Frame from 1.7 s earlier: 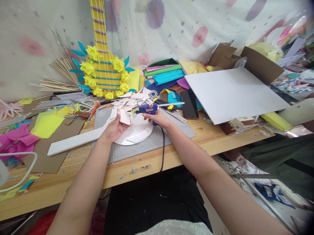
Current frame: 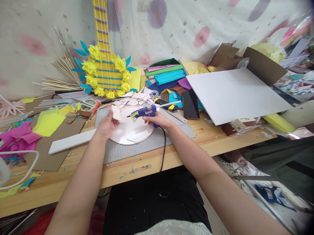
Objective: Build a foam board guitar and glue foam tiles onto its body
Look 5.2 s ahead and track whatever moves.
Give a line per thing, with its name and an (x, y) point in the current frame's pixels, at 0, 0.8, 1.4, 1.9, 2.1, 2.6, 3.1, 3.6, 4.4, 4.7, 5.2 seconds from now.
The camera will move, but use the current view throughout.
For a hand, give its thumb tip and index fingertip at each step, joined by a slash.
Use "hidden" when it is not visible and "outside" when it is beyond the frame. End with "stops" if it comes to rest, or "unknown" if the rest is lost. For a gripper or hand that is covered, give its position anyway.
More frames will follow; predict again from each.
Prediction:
blue hot glue gun: (147, 112) (155, 106) (155, 105) (155, 105) (155, 105) (155, 105) (158, 104) stops
white foam board guitar cutout: (130, 129) (130, 129) (130, 129) (130, 129) (130, 129) (130, 129) (128, 126) (128, 126) (120, 123) stops
white foam tile: (116, 114) (116, 135) (116, 137) (118, 138) (118, 138) (118, 138) (108, 135) stops
left hand: (112, 108)/(118, 110) (125, 139)/(119, 130) (117, 132)/(117, 128) (120, 136)/(122, 131) (120, 136)/(122, 132) (120, 136)/(121, 131) (109, 141)/(108, 118) (112, 142)/(113, 117) (105, 114)/(102, 106) (118, 101)/(111, 102) unknown
right hand: (142, 118)/(144, 118) (147, 109)/(150, 112) (148, 108)/(150, 112) (148, 108)/(151, 112) (148, 108)/(151, 112) (148, 108)/(151, 112) (151, 105)/(153, 109) stops

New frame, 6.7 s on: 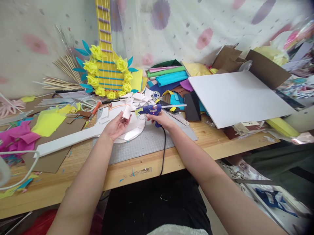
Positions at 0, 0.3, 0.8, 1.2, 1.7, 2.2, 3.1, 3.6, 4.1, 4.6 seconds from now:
blue hot glue gun: (152, 110) (148, 114) (154, 107) (159, 105) stops
white foam tile: (127, 112) (127, 113) (128, 117) (131, 119) (130, 119) (129, 118) (129, 117) (128, 117) (127, 116) (126, 118)
left hand: (123, 113)/(127, 112) (123, 113)/(126, 113) (127, 116)/(129, 114) (132, 118)/(135, 114) (132, 119)/(135, 116) (133, 119)/(134, 114) (131, 121)/(131, 112) (131, 121)/(129, 112) (130, 119)/(125, 111) (131, 120)/(122, 115)
right hand: (145, 116)/(147, 116) (142, 120)/(145, 119) (147, 111)/(149, 113) (152, 106)/(154, 110) stops

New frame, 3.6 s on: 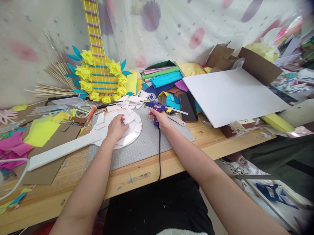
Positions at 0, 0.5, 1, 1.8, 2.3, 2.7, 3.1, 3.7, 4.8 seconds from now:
blue hot glue gun: (156, 107) (157, 107) (157, 107) (157, 107) (159, 107) (160, 105) (159, 106) (161, 106) (145, 114)
white foam tile: hidden hidden hidden hidden hidden (136, 99) (137, 99) (139, 101) (122, 117)
left hand: (127, 125)/(125, 116) (126, 123)/(121, 115) (127, 124)/(118, 120) (125, 126)/(120, 113) (123, 109)/(121, 103) (139, 102)/(131, 96) (140, 104)/(134, 95) (143, 102)/(137, 97) (118, 114)/(123, 112)
right hand: (148, 107)/(150, 111) (149, 108)/(150, 111) (149, 108)/(150, 111) (149, 108)/(150, 111) (151, 107)/(152, 111) (153, 106)/(154, 109) (152, 106)/(153, 110) (154, 105)/(155, 109) (138, 120)/(143, 123)

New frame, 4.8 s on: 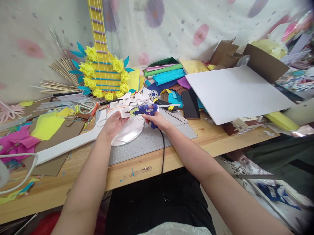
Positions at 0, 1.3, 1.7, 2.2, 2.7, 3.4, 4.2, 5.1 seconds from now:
blue hot glue gun: (148, 110) (148, 111) (150, 108) (155, 105) stops
white foam tile: (125, 113) (125, 113) (129, 116) (110, 118) (114, 122) (114, 123) (115, 119) (116, 122)
left hand: (121, 109)/(126, 108) (122, 111)/(126, 109) (129, 114)/(128, 110) (116, 124)/(110, 107) (118, 130)/(116, 112) (121, 111)/(107, 106) (120, 124)/(117, 108) (118, 129)/(116, 111)
right hand: (141, 115)/(145, 119) (142, 116)/(148, 119) (143, 115)/(149, 118) (147, 109)/(149, 112) stops

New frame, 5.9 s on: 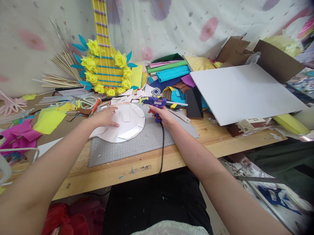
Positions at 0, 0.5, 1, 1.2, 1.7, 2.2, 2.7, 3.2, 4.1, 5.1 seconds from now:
blue hot glue gun: (157, 102) (156, 102) (158, 102) (161, 102) (162, 101) (159, 101) (149, 108) (149, 107) (158, 102) (157, 101)
white foam tile: hidden hidden hidden hidden hidden (124, 97) (127, 107) (129, 109) (132, 113) (132, 113)
left hand: (118, 126)/(117, 108) (118, 126)/(118, 109) (119, 122)/(118, 106) (119, 110)/(117, 101) (130, 97)/(123, 96) (126, 99)/(121, 93) (124, 109)/(127, 107) (127, 110)/(129, 108) (132, 118)/(131, 105) (133, 117)/(130, 103)
right hand: (149, 105)/(151, 109) (149, 106)/(150, 109) (149, 105)/(152, 109) (152, 102)/(154, 107) (153, 102)/(154, 105) (151, 103)/(153, 107) (142, 112)/(146, 114) (142, 111)/(147, 115) (150, 105)/(153, 108) (149, 105)/(153, 108)

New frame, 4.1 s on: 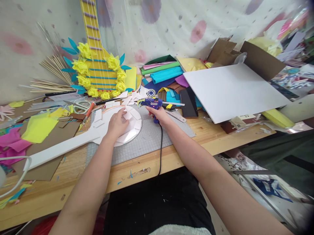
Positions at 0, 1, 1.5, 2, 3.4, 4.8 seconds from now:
left hand: (128, 121)/(126, 108) (129, 120)/(125, 106) (127, 119)/(125, 107) (127, 118)/(125, 109) (129, 119)/(126, 107) (123, 106)/(125, 105)

